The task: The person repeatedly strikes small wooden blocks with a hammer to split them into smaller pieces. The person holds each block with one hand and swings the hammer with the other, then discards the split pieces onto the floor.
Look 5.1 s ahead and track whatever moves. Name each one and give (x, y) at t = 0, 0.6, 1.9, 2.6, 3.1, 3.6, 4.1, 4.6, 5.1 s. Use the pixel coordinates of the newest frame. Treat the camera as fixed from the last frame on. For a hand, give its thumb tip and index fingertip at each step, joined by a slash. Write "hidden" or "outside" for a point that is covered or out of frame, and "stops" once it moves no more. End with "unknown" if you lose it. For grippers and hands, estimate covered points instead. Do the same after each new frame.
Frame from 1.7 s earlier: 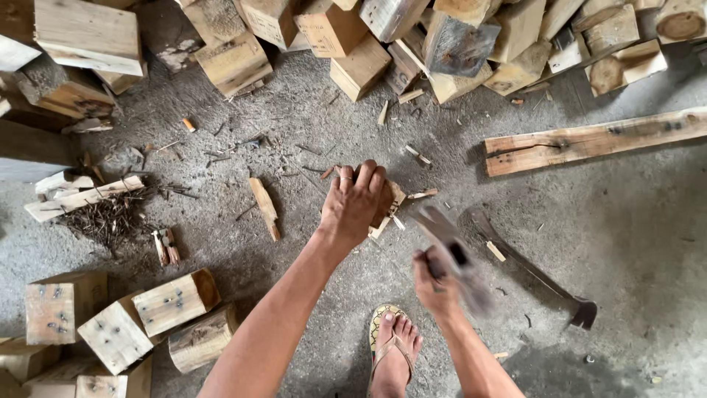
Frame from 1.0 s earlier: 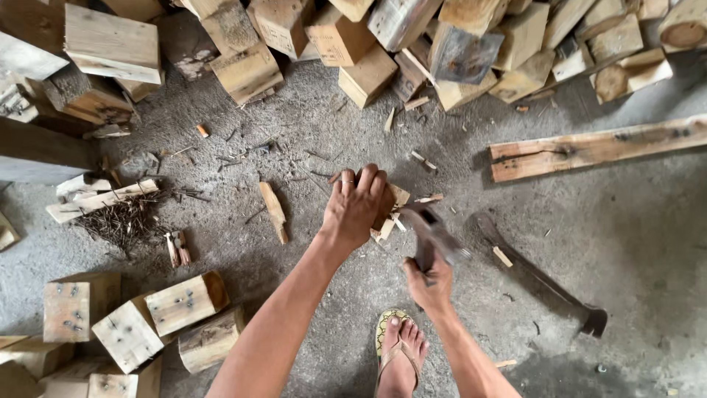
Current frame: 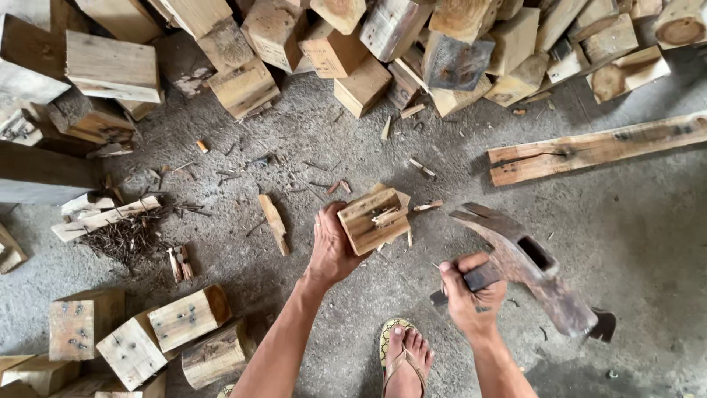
rusty claw hammer: (510, 263) (475, 246) (485, 276) (436, 246) (446, 264) (416, 275) (431, 304) (492, 287) (499, 276)
wooden block with nails and a dark crack: (372, 221) (371, 231) (329, 200) (365, 296) (339, 223) (324, 220) (375, 246) (379, 238) (396, 236)
left hand: (373, 251)/(343, 203) (367, 250)/(341, 213) (331, 222)/(304, 180) (335, 271)/(358, 264) (303, 223)/(345, 223) (309, 228)/(309, 221) (371, 272)/(345, 230) (361, 258)/(360, 212) (385, 267)/(374, 214)
right hand: (447, 266)/(459, 274) (439, 271)/(449, 284) (457, 293)/(466, 294) (413, 269)/(424, 277) (431, 286)/(437, 275) (407, 285)/(410, 279) (424, 322)/(428, 314) (474, 326)/(472, 302) (458, 303)/(469, 280)

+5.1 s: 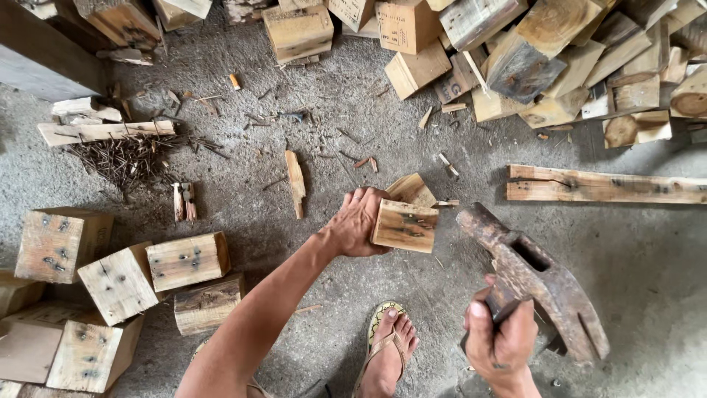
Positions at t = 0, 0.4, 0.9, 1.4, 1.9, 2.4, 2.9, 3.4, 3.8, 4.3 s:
rusty claw hammer: (517, 282) (525, 255) (530, 246) (527, 253) (528, 248) (495, 259) (498, 264) (487, 266) (671, 379) (549, 287)
wooden block with nails and a dark crack: (404, 226) (411, 224) (415, 221) (415, 217) (416, 220) (416, 221) (417, 220) (412, 224) (411, 225) (391, 199)
left hand: (386, 252)/(388, 199) (393, 249)/(393, 195) (398, 244)/(393, 193) (400, 242)/(390, 192) (401, 247)/(389, 199) (401, 247)/(389, 200) (398, 247)/(390, 197) (396, 247)/(386, 198) (398, 252)/(388, 202) (375, 221)/(387, 209)
right hand: (472, 299)/(486, 280) (496, 296)/(507, 287) (510, 280)/(523, 274) (501, 284)/(512, 278) (507, 274)/(517, 274) (484, 278)/(489, 274) (482, 284)/(491, 285) (468, 284)/(475, 283) (684, 367)/(700, 357) (499, 301)/(514, 295)

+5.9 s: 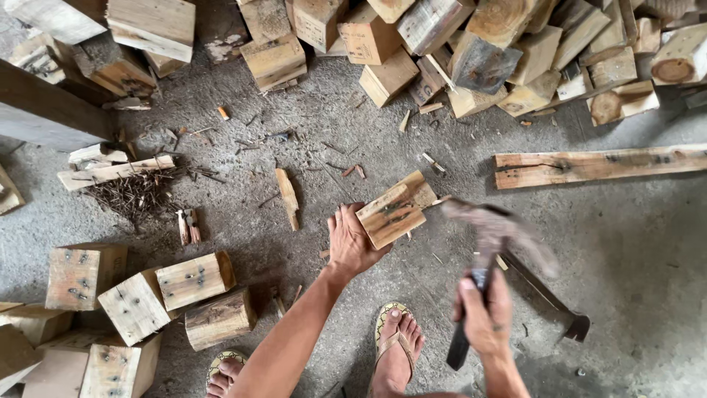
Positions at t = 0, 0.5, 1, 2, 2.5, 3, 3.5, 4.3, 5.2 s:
rusty claw hammer: (486, 256) (451, 242) (456, 243) (492, 249) (461, 239) (522, 256) (539, 233) (492, 204) (649, 193)
wooden block with nails and a dark crack: (390, 217) (393, 217) (398, 217) (403, 206) (411, 209) (406, 179) (425, 188) (425, 189) (433, 204)
left hand: (390, 245)/(362, 203) (390, 249)/(364, 206) (395, 247)/(365, 204) (405, 243)/(375, 201) (402, 241)/(382, 198) (412, 213)/(377, 178) (412, 217)/(393, 172) (412, 224)/(395, 181) (415, 229)/(399, 193)
right hand: (465, 281)/(464, 273) (433, 258)/(440, 261) (439, 261)/(444, 259) (461, 257)/(479, 254) (453, 266)/(469, 263) (500, 277)/(501, 272) (506, 268)/(511, 251) (497, 216)/(508, 212) (578, 232)/(586, 225)

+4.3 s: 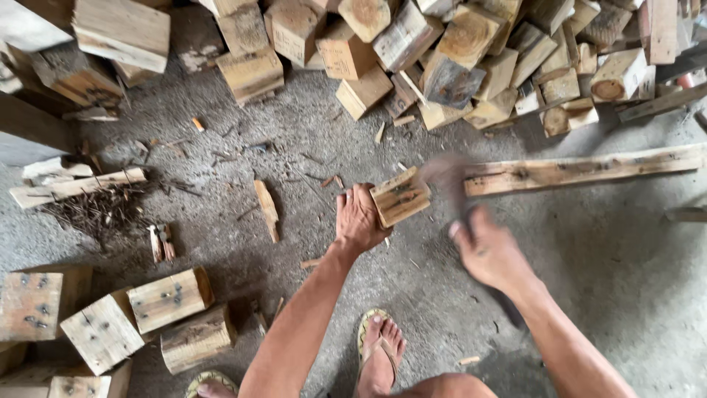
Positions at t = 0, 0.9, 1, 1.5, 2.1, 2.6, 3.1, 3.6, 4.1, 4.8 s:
rusty claw hammer: (462, 210) (594, 197) (493, 232) (540, 262) (504, 267) (444, 287) (464, 248) (446, 223) (452, 231) (457, 260)
wooden block with nails and a dark crack: (399, 197) (407, 212) (407, 212) (407, 216) (376, 186) (379, 215) (393, 213) (398, 212) (397, 207) (378, 182)
left hand: (387, 231)/(370, 189) (390, 236)/(374, 201) (388, 231)/(378, 203) (390, 242)/(376, 204) (367, 200)/(367, 190) (351, 203)/(382, 222) (365, 206)/(399, 213) (370, 208)/(398, 203) (370, 204)/(398, 199) (383, 199)/(361, 195)
right hand: (467, 221)/(477, 217) (538, 233)/(544, 227) (469, 251)/(479, 250) (489, 274)/(504, 267) (479, 283)/(482, 279) (433, 304)/(430, 307) (453, 270)/(450, 267) (439, 238)/(451, 233) (440, 244)/(457, 231) (444, 277)/(442, 277)

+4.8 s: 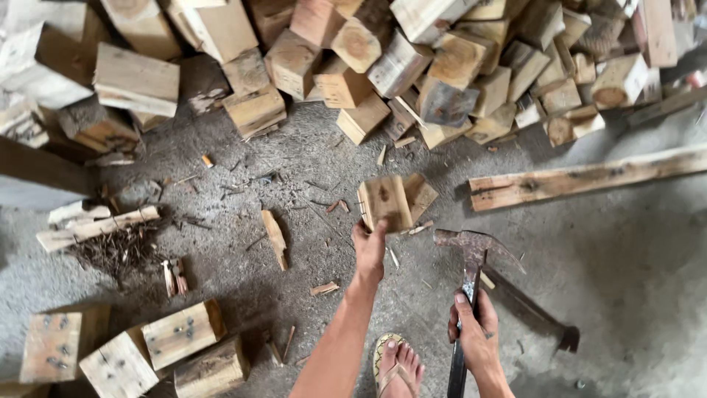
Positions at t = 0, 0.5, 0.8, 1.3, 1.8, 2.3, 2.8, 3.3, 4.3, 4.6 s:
rusty claw hammer: (471, 279) (454, 295) (459, 301) (451, 301) (541, 282) (530, 254) (496, 243) (449, 242) (591, 302) (526, 227)
wooden block with nails and a dark crack: (384, 203) (381, 217) (354, 223) (390, 231) (400, 227) (402, 221) (407, 221) (405, 217) (410, 197) (417, 198)
left hand: (390, 220)/(369, 217) (370, 223)/(351, 216) (347, 233)/(349, 217) (389, 254)/(357, 208) (399, 253)/(373, 215) (398, 247)/(375, 210) (405, 245)/(378, 209) (395, 246)/(374, 214) (408, 228)/(379, 189) (425, 225)/(389, 191)
right hand: (459, 297)/(457, 296) (441, 310)/(441, 313) (445, 317)/(445, 321) (438, 316)/(440, 322) (500, 303)/(507, 295) (495, 275)/(507, 271) (470, 264)/(480, 263) (434, 262)/(447, 258) (622, 307)/(588, 298) (496, 253)/(501, 245)

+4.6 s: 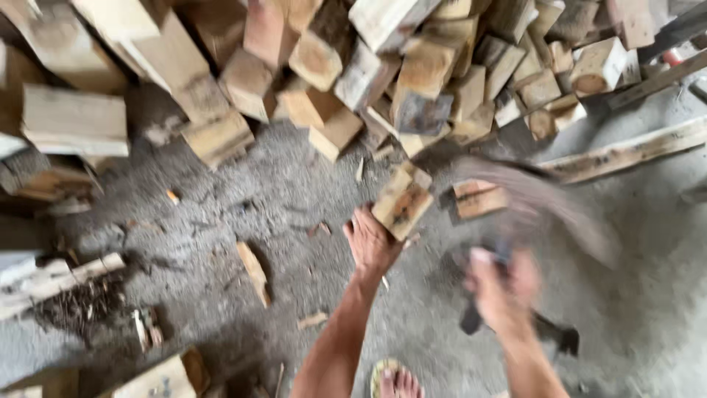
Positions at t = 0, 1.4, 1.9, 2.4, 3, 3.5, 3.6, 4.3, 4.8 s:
rusty claw hammer: (514, 232) (510, 340) (509, 303) (424, 269) (434, 345) (431, 342) (430, 341) (428, 337) (424, 294)
wooden block with nails and a dark crack: (401, 206) (342, 268) (344, 258) (348, 237) (361, 269) (347, 272) (344, 273) (308, 270) (334, 260)
left hand: (412, 232)/(371, 201) (330, 268)/(303, 254) (337, 263)/(303, 253) (348, 247)/(314, 235) (365, 291)/(338, 268) (331, 273)/(314, 270) (331, 273)/(313, 268) (311, 308)/(269, 263) (318, 279)/(316, 223)
right hand: (485, 261)/(490, 252) (519, 363)/(501, 346) (470, 306)/(473, 303) (414, 297)/(419, 302) (420, 359)/(425, 365) (416, 357)/(421, 364) (415, 357)/(420, 363) (415, 356)/(420, 362) (417, 326)/(421, 321)

